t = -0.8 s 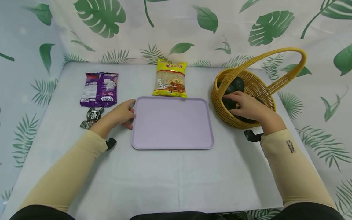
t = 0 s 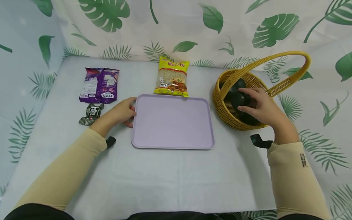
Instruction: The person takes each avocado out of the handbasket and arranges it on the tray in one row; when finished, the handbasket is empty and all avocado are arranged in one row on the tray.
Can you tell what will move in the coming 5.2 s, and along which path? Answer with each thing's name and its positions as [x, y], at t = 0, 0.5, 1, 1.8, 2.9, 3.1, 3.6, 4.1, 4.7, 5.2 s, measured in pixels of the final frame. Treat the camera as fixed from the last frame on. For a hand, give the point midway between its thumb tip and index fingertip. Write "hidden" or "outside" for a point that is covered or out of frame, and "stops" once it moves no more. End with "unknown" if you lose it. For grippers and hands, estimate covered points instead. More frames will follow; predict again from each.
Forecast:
dark green avocado: [241, 101] [190, 121] [141, 132] stops
dark green avocado: [250, 118] [250, 118] [250, 118] [250, 118] [250, 118] [250, 118] [247, 116] [247, 115] [243, 113] [245, 109]
right hand: [244, 100] [196, 119] [143, 129] [141, 132] [220, 114] [239, 110] [251, 115] [249, 113] [246, 111] [248, 107]

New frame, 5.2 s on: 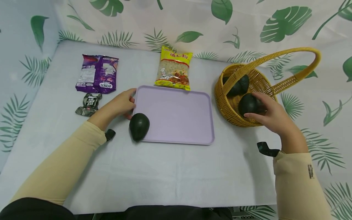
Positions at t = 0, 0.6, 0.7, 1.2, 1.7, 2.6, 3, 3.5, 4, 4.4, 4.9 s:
dark green avocado: [249, 106] [211, 114] [197, 118] [162, 129] [158, 128] stops
right hand: [253, 104] [217, 115] [203, 119] [167, 130] [162, 128] [167, 126] [184, 120] [232, 107] [263, 98] [260, 101] [256, 101]

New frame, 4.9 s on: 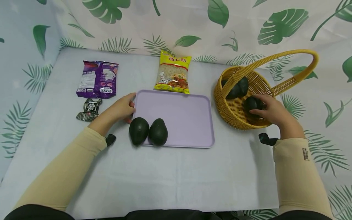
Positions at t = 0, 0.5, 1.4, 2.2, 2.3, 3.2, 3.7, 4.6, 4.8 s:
dark green avocado: [254, 106] [257, 101] [192, 127] [177, 134] stops
right hand: [255, 103] [261, 98] [198, 127] [181, 133] [181, 135] [181, 135] [189, 131] [254, 94] [261, 85]

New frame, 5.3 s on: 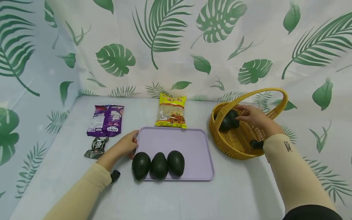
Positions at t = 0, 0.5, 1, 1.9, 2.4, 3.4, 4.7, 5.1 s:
dark green avocado: [234, 119] [234, 118] [236, 116] [241, 128] [218, 147] [193, 164] stops
right hand: [240, 112] [236, 113] [239, 111] [246, 122] [223, 142] [198, 157] [204, 153] [221, 140]

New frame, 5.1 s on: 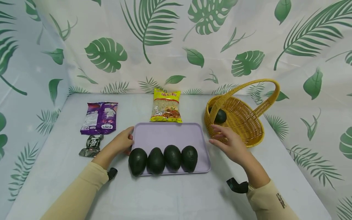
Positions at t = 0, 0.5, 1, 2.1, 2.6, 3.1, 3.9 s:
dark green avocado: [219, 116] [219, 116] [219, 116] [219, 115] [224, 112] [235, 115] [220, 146]
right hand: [216, 133] [232, 113] [231, 105] [222, 114] [228, 107] [239, 112] [223, 144]

